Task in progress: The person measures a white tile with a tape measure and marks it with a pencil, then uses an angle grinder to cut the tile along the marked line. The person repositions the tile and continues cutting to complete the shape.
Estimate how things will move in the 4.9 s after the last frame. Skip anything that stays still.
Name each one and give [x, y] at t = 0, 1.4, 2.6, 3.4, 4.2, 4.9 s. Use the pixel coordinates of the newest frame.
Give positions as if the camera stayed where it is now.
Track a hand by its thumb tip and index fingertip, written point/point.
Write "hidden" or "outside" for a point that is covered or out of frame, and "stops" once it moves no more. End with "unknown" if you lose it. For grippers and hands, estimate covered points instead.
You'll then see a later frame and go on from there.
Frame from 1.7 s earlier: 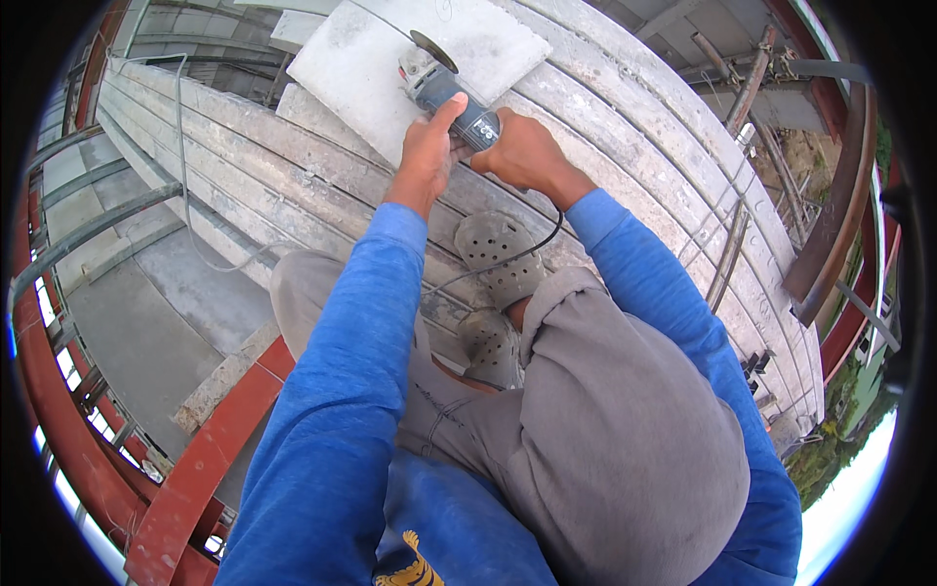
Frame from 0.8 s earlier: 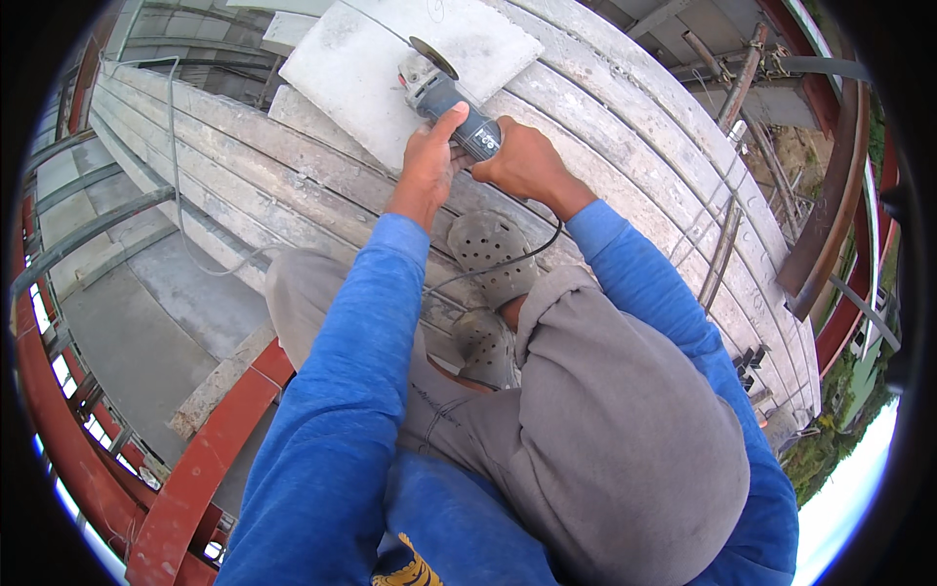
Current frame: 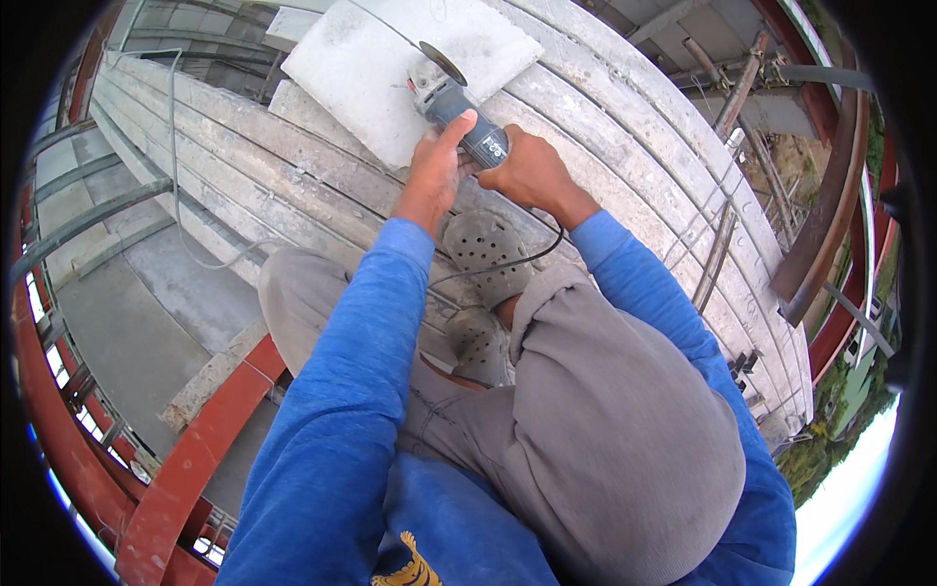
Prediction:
angle grinder: [452, 107] [464, 116] [472, 125] [478, 129] [516, 92] [636, 141]
left hand: [469, 113]/[469, 119] [483, 122]/[478, 125] [491, 133]/[485, 132] [497, 138]/[490, 137] [486, 116]/[474, 119] [361, 82]/[355, 101]
right hand: [489, 180]/[511, 152] [500, 188]/[519, 159] [507, 198]/[526, 167] [512, 201]/[529, 170] [516, 173]/[547, 143] [613, 189]/[634, 192]

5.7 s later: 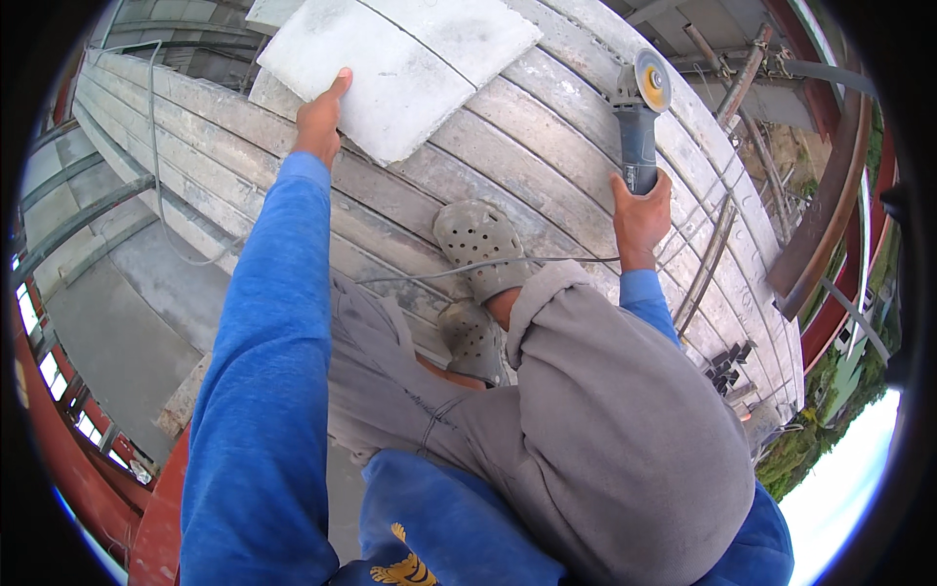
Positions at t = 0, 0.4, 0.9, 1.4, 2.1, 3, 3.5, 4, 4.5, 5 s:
large white tile: [366, 75] [367, 71] [368, 82] [357, 104] [338, 143] [351, 138] [357, 114] [231, 318] stops
narrow white tile offcut: [466, 26] [470, 24] [423, 15] [403, 34] [412, 22] [378, 31] [389, 59] [123, 347] [215, 564] [274, 527]
left hand: [350, 70]/[335, 90] [347, 65]/[335, 80] [356, 78]/[343, 101] [335, 100]/[326, 117] [298, 154]/[310, 170] [309, 151]/[314, 168] [314, 138]/[317, 158] [83, 323]/[123, 273] [216, 544]/[205, 537] [298, 448]/[288, 446]
right hand: [616, 177]/[654, 169] [606, 185]/[646, 175] [438, 42]/[447, 38] [412, 16]/outside [432, 72]/[452, 16] [454, 105]/[456, 26] [457, 82]/[463, 13] [232, 258]/[136, 160] [188, 411]/[119, 391] [159, 79]/[182, 35]

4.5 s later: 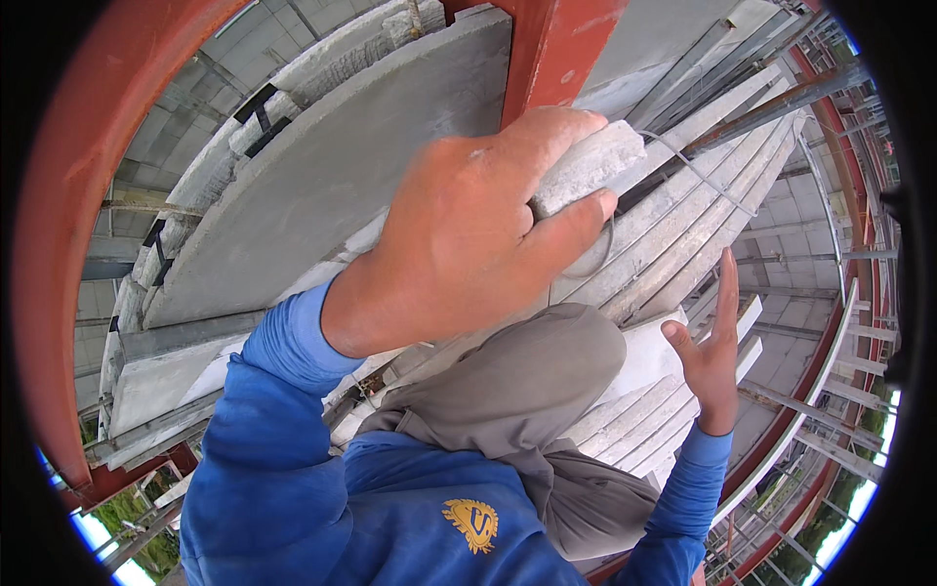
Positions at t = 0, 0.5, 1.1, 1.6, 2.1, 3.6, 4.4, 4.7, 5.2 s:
angle grinder: hidden hidden hidden hidden hidden [583, 474] [623, 404] [601, 451] [577, 482]
large white tile: [644, 356] [644, 356] [644, 356] [644, 356] [644, 356] [618, 349] [643, 365] [626, 360] [637, 377]
narrow white tile offcut: [590, 164] [443, 203] [438, 251] hidden hidden hidden hidden hidden hidden
left hand: [590, 206]/[582, 130] [446, 217]/[444, 187] [448, 263]/[444, 249] [428, 335]/[422, 318] [506, 263]/[501, 248] [605, 332]/[589, 321] [631, 360]/[636, 353] [616, 327]/[631, 357] [632, 351]/[635, 365]
right hand: [663, 329]/[730, 257] [739, 379]/[744, 371] [734, 409]/[732, 408] [721, 435]/[714, 438] [646, 484]/[643, 481] [562, 466]/[560, 479] [587, 417]/[596, 416] [576, 448]/[577, 452] [559, 472]/[557, 477]

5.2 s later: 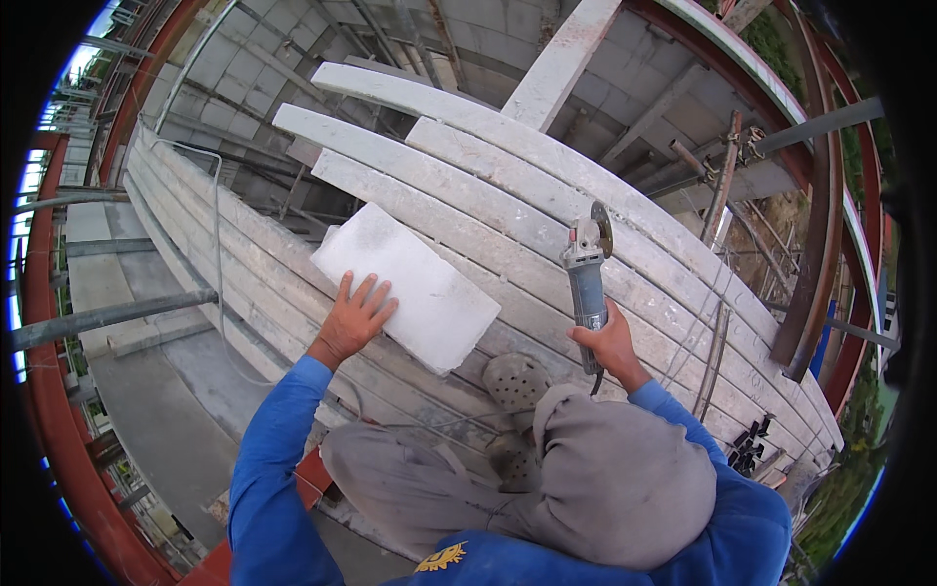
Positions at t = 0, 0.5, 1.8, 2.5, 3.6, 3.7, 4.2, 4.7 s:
angle grinder: [587, 275] [610, 279] [508, 261] [415, 246] [360, 186] stops
large white tile: [406, 287] [442, 223] [396, 233] [399, 245] stops
left hand: [380, 317]/[394, 300] [420, 244]/[406, 223] [419, 251]/[429, 281] [367, 234]/[423, 238] [368, 186]/[381, 192] stops
right hand: [571, 330]/[588, 309] [590, 332]/[606, 314] [523, 327]/[535, 284] [456, 298]/[466, 268] [393, 229]/[406, 204] [390, 227]/[403, 203] stops

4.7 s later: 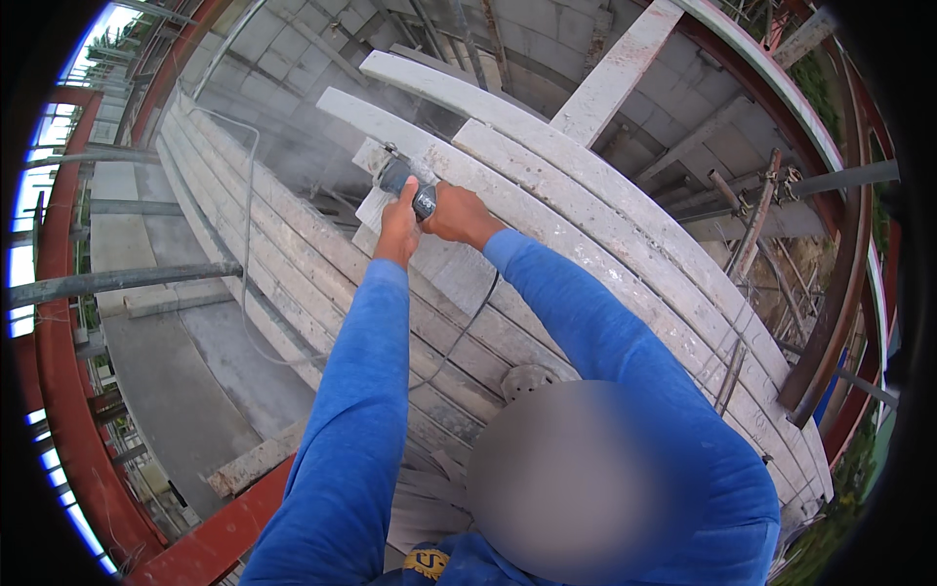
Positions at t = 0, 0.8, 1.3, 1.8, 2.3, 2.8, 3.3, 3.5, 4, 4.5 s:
angle grinder: [400, 179] [402, 180] [391, 169] [397, 173] [404, 181] [411, 187] [419, 191] stops
left hand: [410, 176]/[420, 186] [413, 181]/[422, 191] [401, 167]/[411, 179] [403, 172]/[410, 180] [412, 180]/[420, 186] [422, 185]/[430, 193] [430, 190]/[437, 198] [433, 193]/[439, 201] [426, 188]/[429, 194] [434, 190]/[437, 201]
right hand: [425, 224]/[442, 201] [430, 227]/[443, 206] [420, 219]/[430, 210] [424, 224]/[432, 215] [433, 230]/[443, 221] [442, 236]/[452, 225] [449, 240]/[460, 226] [452, 245]/[463, 229] [446, 238]/[457, 227] [452, 242]/[465, 229]

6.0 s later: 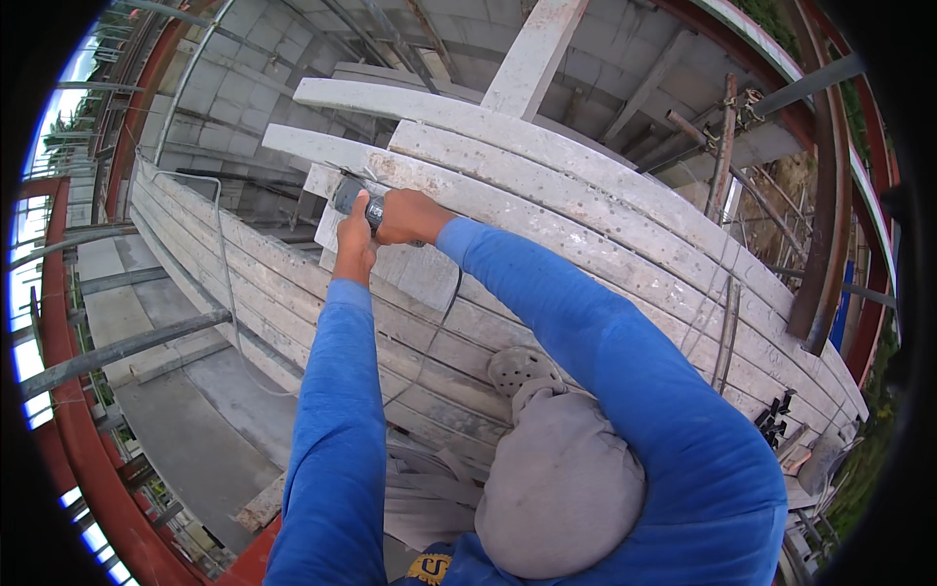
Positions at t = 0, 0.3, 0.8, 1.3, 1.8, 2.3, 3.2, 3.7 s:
angle grinder: [353, 198] [333, 184] [352, 199] [418, 229] [412, 224] [410, 223] [416, 225] [424, 232]
left hand: [363, 191]/[374, 202] [346, 181]/[354, 189] [367, 194]/[377, 201] [433, 227]/[443, 234] [423, 220]/[434, 229] [423, 221]/[432, 226] [431, 223]/[440, 233] [439, 232]/[449, 237]
right hand: [389, 237]/[398, 227] [368, 227]/[376, 216] [393, 240]/[402, 215] [464, 273]/[471, 244] [449, 267]/[460, 240] [446, 268]/[458, 239] [452, 276]/[466, 246] [464, 282]/[477, 251]

